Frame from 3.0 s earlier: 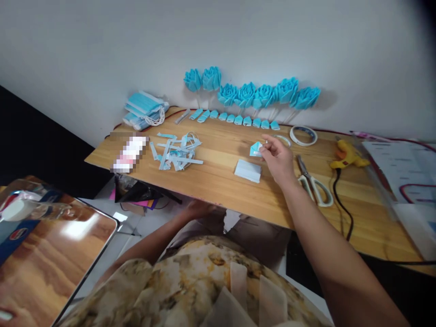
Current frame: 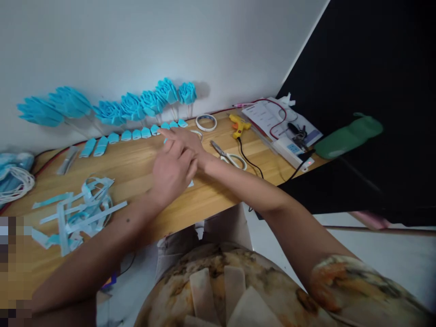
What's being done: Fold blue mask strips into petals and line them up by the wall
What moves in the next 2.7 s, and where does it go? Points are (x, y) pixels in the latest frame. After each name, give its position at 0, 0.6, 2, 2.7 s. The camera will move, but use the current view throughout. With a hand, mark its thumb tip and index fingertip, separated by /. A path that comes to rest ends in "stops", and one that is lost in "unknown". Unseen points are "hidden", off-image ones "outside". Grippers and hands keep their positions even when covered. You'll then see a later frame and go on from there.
left hand: (195, 157)/(192, 158) (205, 153)/(201, 148) (193, 158)/(196, 151) (172, 157)/(170, 159)
right hand: (163, 142)/(158, 140) (166, 122)/(162, 120) (169, 126)/(163, 122) (168, 149)/(161, 137)

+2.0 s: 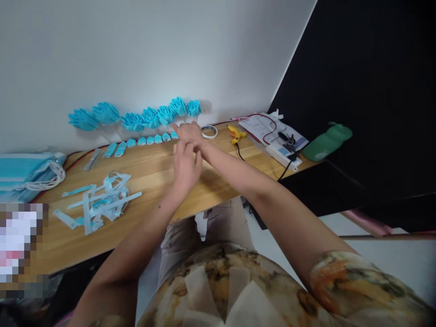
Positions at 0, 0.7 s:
left hand: (199, 154)/(201, 148) (182, 154)/(180, 156)
right hand: (179, 131)/(175, 129) (180, 147)/(175, 138)

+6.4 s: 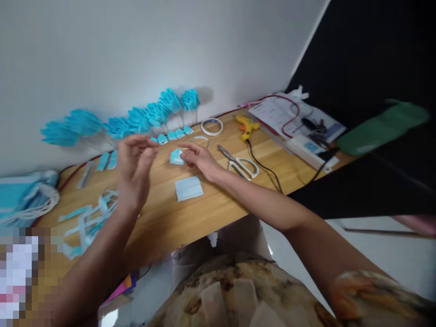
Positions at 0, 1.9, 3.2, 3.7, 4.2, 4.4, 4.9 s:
folded blue mask strip petal: (177, 157) (173, 170) stops
right hand: (178, 157)/(175, 147) (172, 157)/(166, 162) unknown

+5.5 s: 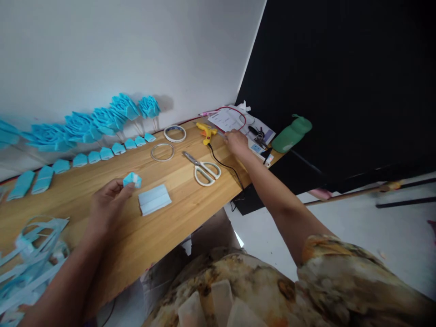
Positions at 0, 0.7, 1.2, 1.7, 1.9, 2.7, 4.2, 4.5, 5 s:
right hand: (227, 139)/(226, 137) (222, 134)/(224, 131) (141, 180)/(131, 168) (138, 180)/(126, 169) (136, 179)/(127, 169) (137, 180)/(138, 179) (139, 180)/(140, 184) (138, 181)/(140, 184) (140, 177)/(140, 182)

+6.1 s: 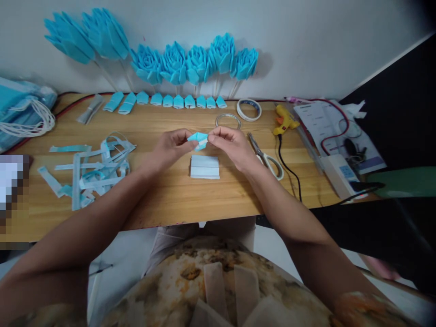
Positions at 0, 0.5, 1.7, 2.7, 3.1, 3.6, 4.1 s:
folded blue mask strip petal: (198, 140) (197, 136) (202, 132) (203, 133) (204, 131) (199, 133) (199, 137)
left hand: (201, 143)/(192, 147) (197, 136)/(189, 141) (198, 143)/(198, 146) (197, 145)/(198, 148) (197, 143)/(199, 144) (196, 131)/(192, 128) (201, 141)/(195, 144)

